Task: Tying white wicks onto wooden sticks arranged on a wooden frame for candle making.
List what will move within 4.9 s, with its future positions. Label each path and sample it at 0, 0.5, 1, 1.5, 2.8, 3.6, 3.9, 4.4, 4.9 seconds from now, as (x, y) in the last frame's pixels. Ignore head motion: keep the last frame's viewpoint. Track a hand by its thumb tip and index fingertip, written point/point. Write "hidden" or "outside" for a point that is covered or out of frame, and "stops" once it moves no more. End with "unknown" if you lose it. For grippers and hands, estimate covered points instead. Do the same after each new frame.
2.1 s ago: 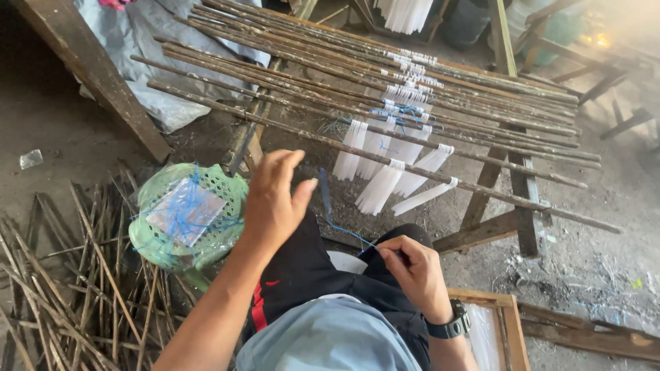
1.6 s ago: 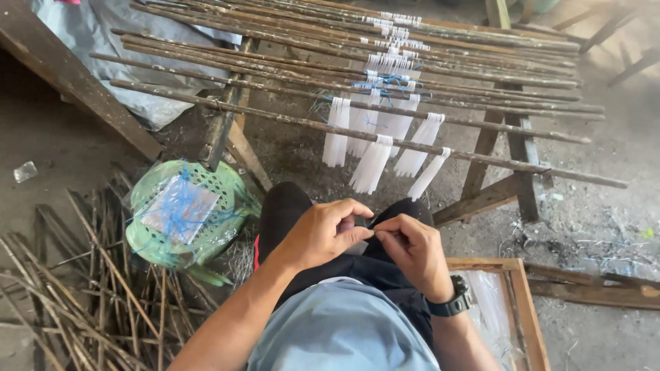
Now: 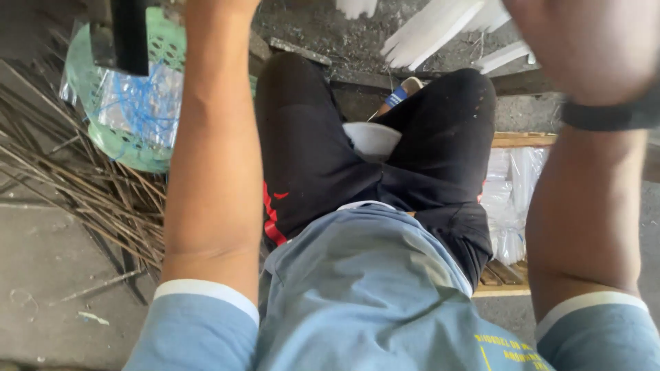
blue plastic string: hidden hidden (252, 21) (251, 37) outside (498, 132) (303, 104) hidden hidden

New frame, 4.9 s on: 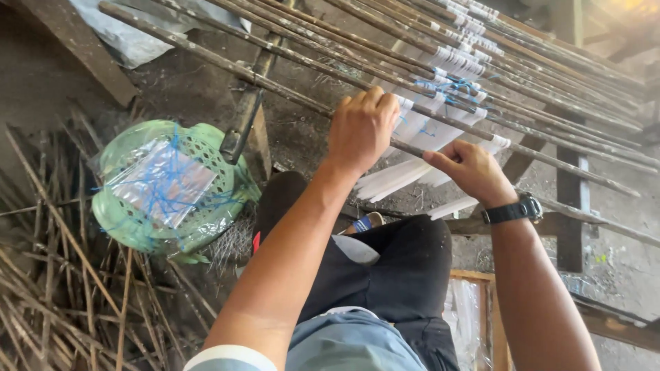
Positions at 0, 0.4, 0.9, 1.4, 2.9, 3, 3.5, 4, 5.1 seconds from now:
left hand: (394, 114)/(388, 114) (393, 114)/(385, 114) (392, 111)/(384, 114) (392, 109)/(384, 113) (411, 135)/(405, 142) (414, 139)/(407, 148) (431, 139)/(425, 125) (423, 137)/(423, 144) (435, 151)/(426, 136)
right hand: (425, 156)/(443, 166) (430, 151)/(432, 157) (434, 148)/(442, 152) (434, 151)/(439, 150) (433, 151)/(437, 155) stops

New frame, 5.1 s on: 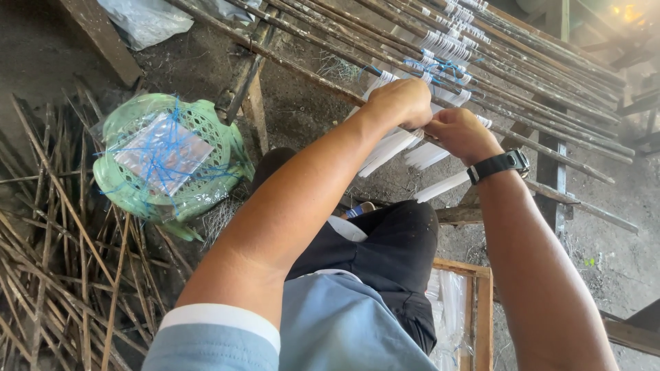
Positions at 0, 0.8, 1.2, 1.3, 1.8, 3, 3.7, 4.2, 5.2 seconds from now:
blue plastic string: hidden (381, 142) hidden hidden hidden (423, 135) (412, 118) (417, 115) (515, 134)
left hand: (421, 121)/(414, 110) (421, 122)/(406, 108) (417, 118)/(405, 108) (416, 114)/(406, 109) (410, 112)/(408, 119) (408, 119)/(409, 118) (383, 128)/(381, 124) (364, 102)/(360, 103) (513, 136)/(509, 136)
right hand: (423, 125)/(429, 133) (424, 126)/(427, 133) (424, 126)/(427, 133) (423, 125)/(427, 132) (430, 127)/(426, 127) (433, 126)/(436, 129) (435, 127)/(440, 125) (482, 128)/(477, 133) (529, 130)/(525, 136)

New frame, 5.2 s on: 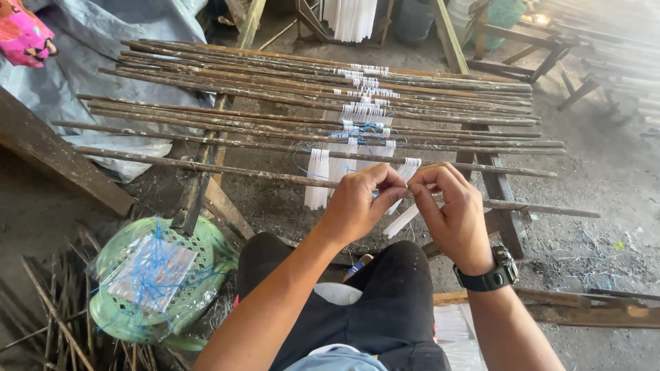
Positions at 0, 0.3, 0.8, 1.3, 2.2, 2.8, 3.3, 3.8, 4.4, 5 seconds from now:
blue plastic string: (406, 189) (403, 190) (403, 198) (401, 201) (373, 211) (396, 216) (390, 208) (381, 202) (383, 208) (366, 208)
left hand: (406, 191)/(403, 191) (403, 192)/(398, 196) (407, 200)/(402, 204) (404, 203)/(399, 201) (361, 220)/(359, 224) (394, 206)/(384, 202) (386, 196)/(388, 205) (376, 188)/(379, 199) (385, 208)/(387, 195) (375, 237)/(374, 243)
right hand: (414, 184)/(415, 188) (421, 185)/(409, 188) (407, 191)/(405, 197) (409, 190)/(409, 198) (376, 225)/(379, 237) (396, 220)/(398, 228) (400, 199)/(397, 205) (383, 199)/(384, 195) (395, 201)/(392, 205) (396, 222)/(387, 214)

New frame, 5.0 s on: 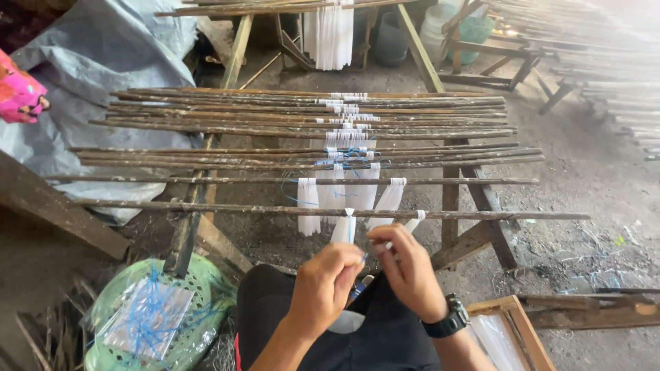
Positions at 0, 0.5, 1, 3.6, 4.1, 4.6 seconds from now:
blue plastic string: (353, 233) (345, 260) (344, 238) stops
blue plastic string: hidden hidden hidden (152, 295) (142, 297) (82, 270)
left hand: (358, 263)/(359, 269) (346, 281)/(352, 283) (305, 224)/(299, 207) (173, 300)/(169, 307) (151, 300)/(150, 302) (104, 286)/(102, 290)
right hand: (379, 245)/(370, 238) (354, 235)/(351, 236) (396, 274)/(390, 270) unknown

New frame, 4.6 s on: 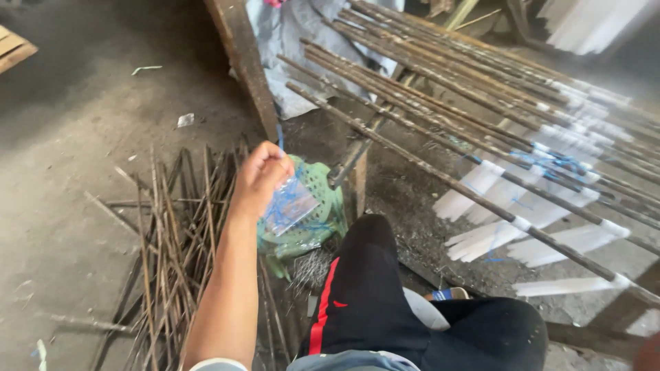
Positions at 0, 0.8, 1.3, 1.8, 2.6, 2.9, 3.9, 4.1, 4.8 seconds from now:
blue plastic string: (280, 142) (446, 267) (427, 265) (413, 241) (492, 340) (501, 350) (606, 195) (611, 200) (608, 203)
left hand: (290, 164)/(287, 166) (456, 219)/(446, 227) (417, 204)/(407, 214) (392, 189)/(389, 188) (500, 354)/(507, 340) (510, 351)/(499, 345) (594, 183)/(588, 184) stops
right hand: (615, 318)/(638, 282) (469, 318)/(454, 312) (472, 321)/(460, 326) (487, 319)/(473, 328) (523, 340)/(508, 360) (516, 340)/(505, 362) (611, 220)/(613, 218) (602, 220)/(613, 221) (604, 225)/(613, 231)

